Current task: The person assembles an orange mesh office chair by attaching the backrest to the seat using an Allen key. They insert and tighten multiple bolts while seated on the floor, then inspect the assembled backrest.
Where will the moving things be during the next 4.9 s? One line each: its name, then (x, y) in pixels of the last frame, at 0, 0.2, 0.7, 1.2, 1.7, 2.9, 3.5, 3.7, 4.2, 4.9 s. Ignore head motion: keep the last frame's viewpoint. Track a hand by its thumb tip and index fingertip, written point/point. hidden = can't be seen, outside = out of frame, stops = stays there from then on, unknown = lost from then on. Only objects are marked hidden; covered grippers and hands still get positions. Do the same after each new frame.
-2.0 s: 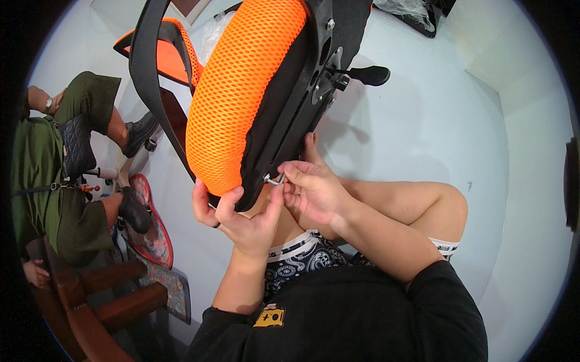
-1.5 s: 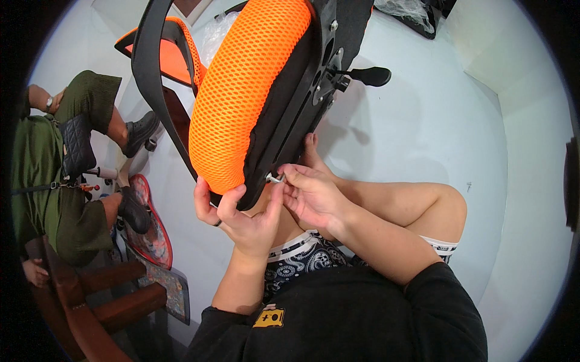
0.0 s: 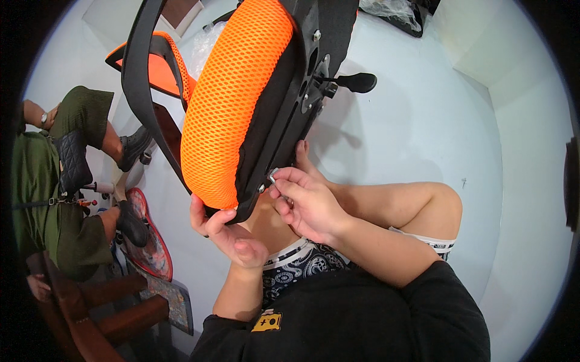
silver Allen key: (277, 186) (281, 191) (277, 194) (271, 193) (269, 193) (277, 181) (265, 198) (269, 197) (273, 170) (263, 199)
silver bolt: (261, 188) (263, 187) (261, 188) (259, 189) (257, 189) (263, 186) (261, 183) (265, 181) (259, 177) (264, 178)
left hand: (238, 249)/(230, 208) (260, 222)/(234, 206) (272, 200)/(249, 188) (271, 192)/(247, 186) (269, 191)/(245, 184) (267, 191)/(251, 185) (266, 212)/(229, 201) (269, 219)/(246, 196) (264, 189)/(260, 182) (265, 206)/(257, 198)
right hand: (281, 181)/(271, 177) (276, 195)/(271, 185) (275, 199)/(269, 188) (271, 191)/(265, 187) (270, 190)/(265, 187) (280, 180)/(270, 170) (253, 212)/(256, 202) (260, 213)/(257, 207) (279, 168)/(276, 166) (267, 203)/(263, 187)

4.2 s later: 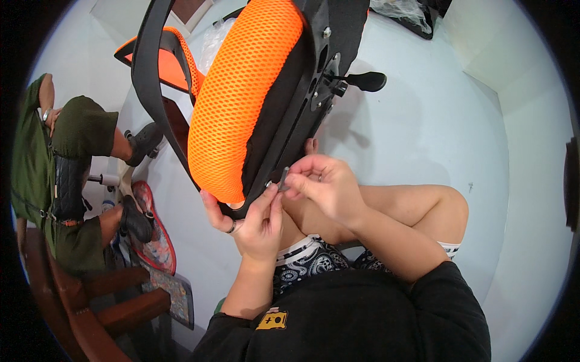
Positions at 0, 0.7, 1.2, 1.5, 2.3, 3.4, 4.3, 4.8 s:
orange mesh office chair seat with backrest and armrests: (261, 103) (261, 104) (262, 106) (263, 108) stops
silver Allen key: (284, 179) (273, 208) (274, 204) (278, 202) (287, 197) (293, 192) (289, 197) (288, 198)
silver bolt: (269, 185) (274, 188) (273, 189) (272, 190) (275, 198) (276, 193) (276, 193) (277, 198)
silver bolt: (326, 33) (328, 36) (329, 36) (331, 36) (334, 45) stops
left hand: (274, 197)/(270, 191) (275, 216)/(267, 207) (264, 215)/(264, 218) (274, 212)/(271, 219) (271, 218)/(262, 200) (273, 234)/(258, 208) (274, 235)/(255, 213) (273, 234)/(254, 213)
right hand: (289, 178)/(286, 175) (277, 212)/(273, 196) (277, 209)/(268, 211) (278, 208)/(276, 204) (288, 202)/(283, 193) (299, 186)/(297, 179) (292, 200)/(290, 193) (275, 227)/(270, 216)

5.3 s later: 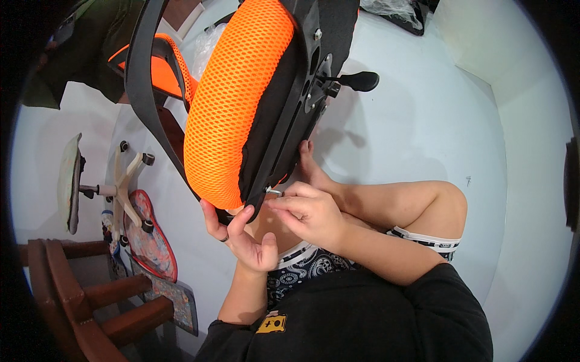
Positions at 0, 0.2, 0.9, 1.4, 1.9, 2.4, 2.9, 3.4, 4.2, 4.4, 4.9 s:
orange mesh office chair seat with backrest and armrests: (255, 106) (255, 106) (254, 106) (260, 106) (267, 98) (265, 101) (271, 101) (291, 86) (291, 73) (298, 73) (302, 74)
silver Allen key: (279, 194) (277, 193) (290, 186) (284, 191) (280, 190) (279, 189) (280, 195) hidden hidden hidden (341, 55)
silver bolt: (268, 189) (269, 189) (267, 189) (270, 190) (263, 187) (256, 185) (256, 185) (340, 145) (353, 128) stops
silver bolt: (318, 34) (318, 35) (318, 35) (322, 37) (322, 36) (327, 36) (334, 38) (340, 38) (338, 38) (344, 38) (351, 39)
left hand: (269, 230)/(249, 208) (268, 230)/(251, 208) (269, 230)/(254, 209) (272, 236)/(234, 214) (207, 169)/(157, 122) (318, 38)/(261, 20) (322, 41)/(262, 16) (325, 41)/(257, 5) (314, 27)/(248, 8) (318, 30)/(253, 8) (327, 32)/(260, 7)
right hand: (278, 213)/(271, 204) (278, 205)/(268, 204) (271, 193)/(274, 198) (272, 200)/(281, 188) (263, 199)/(279, 182) (266, 201)/(280, 188) (274, 203)/(284, 195) (354, 155)/(355, 148) (350, 86)/(350, 71) (346, 47)/(339, 45) (336, 56)/(338, 48)

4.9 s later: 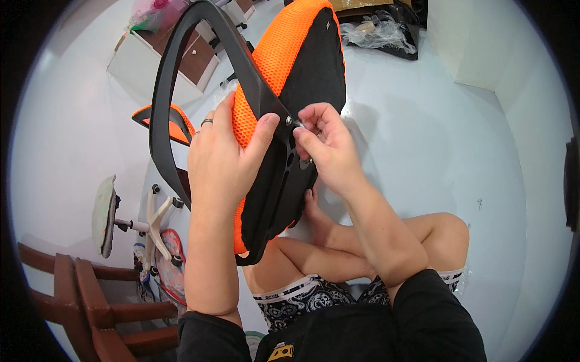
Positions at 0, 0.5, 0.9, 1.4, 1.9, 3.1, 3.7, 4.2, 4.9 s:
orange mesh office chair seat with backrest and armrests: (269, 149) (271, 151) (269, 150) (269, 153) (269, 156) (267, 152) (257, 159) (263, 150) (268, 144)
silver Allen key: (300, 126) (297, 124) (296, 124) (299, 126) (307, 131) (317, 123) (317, 120) (312, 123) (321, 134)
silver bolt: (289, 120) (291, 121) (288, 120) (291, 120) (295, 120) hidden hidden hidden (314, 120)
left hand: (274, 118)/(230, 100) (276, 119)/(231, 101) (273, 118)/(230, 100) (275, 119)/(230, 100) (281, 120)/(233, 100) (284, 117)/(241, 104) (272, 116)/(246, 129) (284, 116)/(244, 98) (293, 136)/(251, 108)
right hand: (294, 128)/(298, 119) (294, 125)/(298, 124) (294, 125)/(296, 125) (294, 134)/(302, 124) (302, 146)/(313, 137) (303, 140)/(316, 119) (304, 138)/(317, 115) (297, 136)/(309, 132) (309, 153)/(319, 139)

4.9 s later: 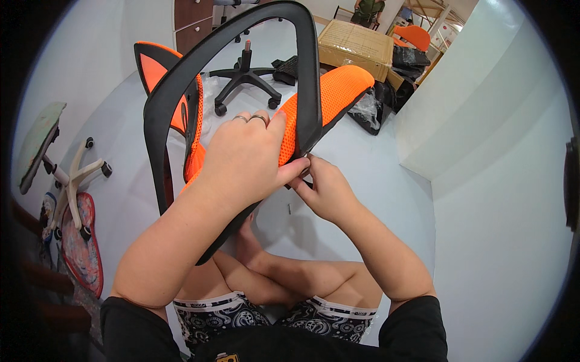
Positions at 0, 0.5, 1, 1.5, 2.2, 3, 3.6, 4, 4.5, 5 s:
orange mesh office chair seat with backrest and armrests: (260, 158) (259, 163) (258, 163) (261, 172) (258, 169) (262, 170) (259, 170) (260, 171) (263, 172) (265, 175)
silver Allen key: (306, 169) (306, 168) (318, 164) (314, 182) (317, 180) (328, 178) (311, 187) (320, 181) (333, 178) (328, 185)
left hand: (296, 163)/(274, 122) (284, 171)/(277, 124) (284, 171)/(279, 123) (294, 181)/(289, 130) (290, 181)/(284, 128) (293, 184)/(288, 131) (286, 178)/(286, 125) (285, 178)/(285, 126) (288, 178)/(287, 126) (290, 182)/(291, 130)
right hand: (290, 181)/(301, 173) (305, 175)/(307, 167) (344, 159)/(335, 156) (304, 196)/(307, 194) (306, 190)/(311, 187) (333, 171)/(324, 177) (301, 194)/(319, 187) (316, 189)/(321, 185) (344, 168)/(344, 170) (310, 188)/(333, 170)

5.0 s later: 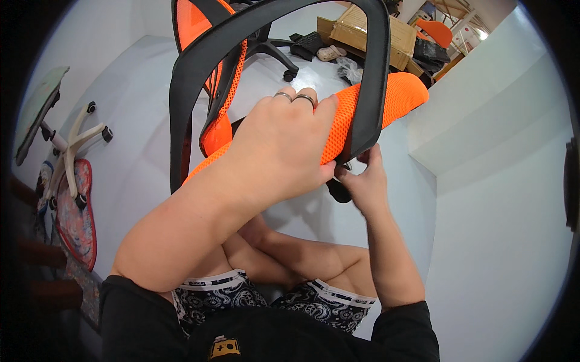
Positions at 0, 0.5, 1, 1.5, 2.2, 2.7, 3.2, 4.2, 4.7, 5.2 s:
silver Allen key: (350, 167) (361, 163) (344, 171) (351, 168) (347, 167) (357, 173) (347, 172) (363, 170) (355, 174) (350, 173)
left hand: (317, 158)/(326, 102) (317, 152)/(314, 113) (319, 159)/(327, 102) (316, 157)/(325, 101) (317, 156)/(324, 97) (317, 158)/(326, 98) stops
right hand: (331, 167)/(355, 151) (374, 165)/(367, 153) (329, 176)/(348, 167) (347, 172)/(343, 167) (356, 160)/(348, 156) (367, 174)/(375, 157) (344, 172)/(352, 169) (363, 167)/(358, 166) (341, 169)/(358, 166) (343, 173)/(369, 163)

